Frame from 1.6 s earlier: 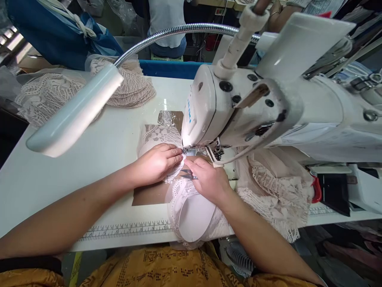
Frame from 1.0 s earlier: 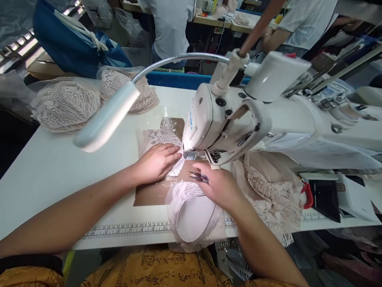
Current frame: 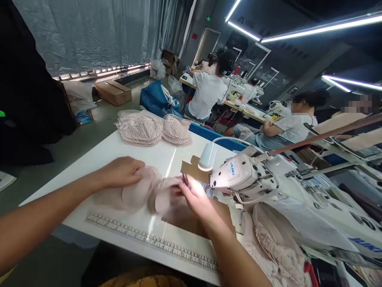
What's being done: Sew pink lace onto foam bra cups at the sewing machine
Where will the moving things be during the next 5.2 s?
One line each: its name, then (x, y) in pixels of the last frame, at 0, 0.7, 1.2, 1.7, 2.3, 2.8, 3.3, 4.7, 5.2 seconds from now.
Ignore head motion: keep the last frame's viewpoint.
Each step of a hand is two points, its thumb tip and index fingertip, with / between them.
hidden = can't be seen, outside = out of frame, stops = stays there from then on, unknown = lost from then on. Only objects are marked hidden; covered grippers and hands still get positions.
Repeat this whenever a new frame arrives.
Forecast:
small dark thread snips: (186, 182) (233, 222) (266, 252) (276, 266) (295, 271) (282, 251) hidden (232, 234) (249, 231)
pink lace foam bra cup: (137, 188) (142, 125) stops
pink lace foam bra cup: (169, 199) (176, 126) stops
pink lace foam bra cup: hidden hidden hidden hidden (257, 265) outside (166, 200) (181, 200) (209, 245)
pink lace foam bra cup: hidden hidden hidden hidden (250, 278) outside (146, 246) (116, 183) (116, 183)
left hand: (142, 171)/(134, 174) (153, 156)/(156, 142) unknown
right hand: (181, 179)/(177, 182) (179, 166)/(173, 158) (258, 247)/(256, 236) (270, 263)/(262, 251) (271, 260)/(259, 249) (273, 244)/(260, 232) (216, 238)/(202, 223) (228, 231)/(224, 222) (220, 262)/(209, 250)

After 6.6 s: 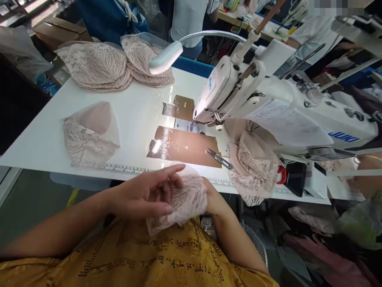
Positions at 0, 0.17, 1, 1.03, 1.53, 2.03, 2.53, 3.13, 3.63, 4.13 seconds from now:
pink lace foam bra cup: (181, 198) (168, 196) (173, 156) (173, 157) (166, 162) (168, 161) (169, 155) (169, 153) (172, 149) (160, 163)
left hand: (171, 208)/(187, 166) (173, 190)/(183, 149) (171, 161)/(175, 162) (172, 162)/(176, 163) (172, 169)/(173, 168) (171, 169)/(170, 170) (132, 140)/(169, 146) (164, 168)/(169, 149) (166, 196)/(153, 206) (159, 169)/(164, 158)
right hand: (182, 193)/(182, 194) (183, 198)/(178, 198) (207, 168)/(202, 158) (207, 166)/(204, 155) (174, 165)/(176, 163) (174, 160)/(179, 165) (192, 143)/(193, 151) (189, 140)/(190, 148) (187, 139)/(188, 146) (166, 166)/(169, 166)

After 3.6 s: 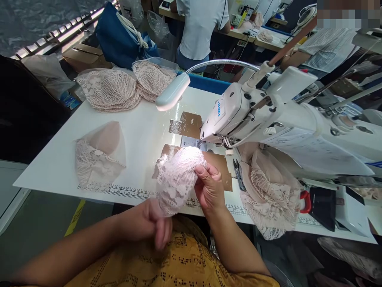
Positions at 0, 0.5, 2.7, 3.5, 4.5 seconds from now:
pink lace foam bra cup: (178, 177) (157, 196) (164, 155) (189, 157) (184, 143)
left hand: (170, 236)/(155, 248) (163, 201)/(169, 188) (154, 133)/(149, 137) (199, 162)/(198, 162) (196, 149)/(200, 145)
right hand: (194, 168)/(196, 173) (171, 199)/(174, 199) (214, 176)/(211, 174) (204, 166)/(196, 165) (205, 160)/(196, 152)

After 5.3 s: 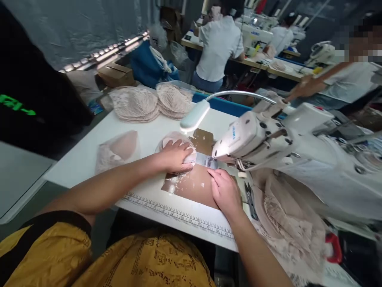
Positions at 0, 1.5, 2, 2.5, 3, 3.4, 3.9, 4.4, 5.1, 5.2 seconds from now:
pink lace foam bra cup: (177, 151) (130, 152) stops
pink lace foam bra cup: (118, 151) hidden (196, 196) (195, 217) (193, 204) (184, 198) (194, 200) (199, 202) (191, 198) (190, 199)
left hand: (191, 166)/(193, 151) (144, 172)/(145, 154) (159, 188)/(164, 187) (168, 219)/(182, 181) (172, 212)/(183, 201) (184, 213)/(186, 189) (173, 204)/(186, 194) (174, 220)/(181, 217) (172, 177)/(186, 177) (173, 178)/(186, 178)

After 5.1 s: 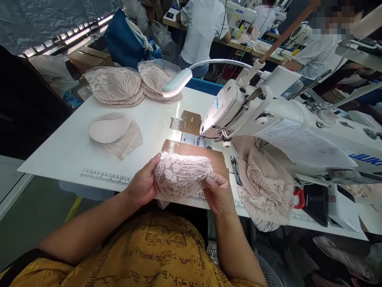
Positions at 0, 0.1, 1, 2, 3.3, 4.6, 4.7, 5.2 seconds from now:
pink lace foam bra cup: (183, 175) (182, 176) (177, 187) (171, 192) (152, 136) (179, 149) (179, 148) (182, 142)
left hand: (162, 153)/(176, 153) (163, 154)/(176, 154) (156, 198)/(167, 166) (180, 174)/(181, 178) (158, 120)/(153, 127) unknown
right hand: (206, 178)/(201, 173) (202, 179)/(199, 174) (184, 191)/(183, 185) (181, 174)/(184, 181) (216, 162)/(213, 164) (206, 159)/(195, 156) (206, 159)/(195, 156) (206, 155)/(196, 148)

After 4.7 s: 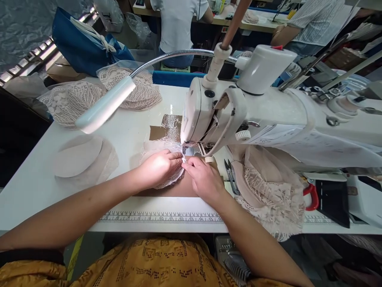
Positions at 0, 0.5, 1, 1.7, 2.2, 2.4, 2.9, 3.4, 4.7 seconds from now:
pink lace foam bra cup: (161, 163) (164, 156) (162, 150) (158, 164) (158, 183) (162, 180) (160, 180) (159, 179) (163, 178)
left hand: (181, 166)/(183, 163) (181, 159)/(184, 154) (177, 155)/(183, 147) (167, 167)/(164, 170) (168, 167)/(170, 159) (176, 186)/(180, 164) (169, 162)/(172, 162) (177, 180)/(178, 159) (175, 165)/(184, 157)
right hand: (194, 171)/(182, 168) (193, 166)/(182, 159) (194, 168)/(182, 158) (189, 168)/(181, 164) (177, 186)/(176, 187) (183, 175)/(183, 181) (183, 174)/(179, 174) (184, 173)/(184, 176) (191, 170)/(183, 165)

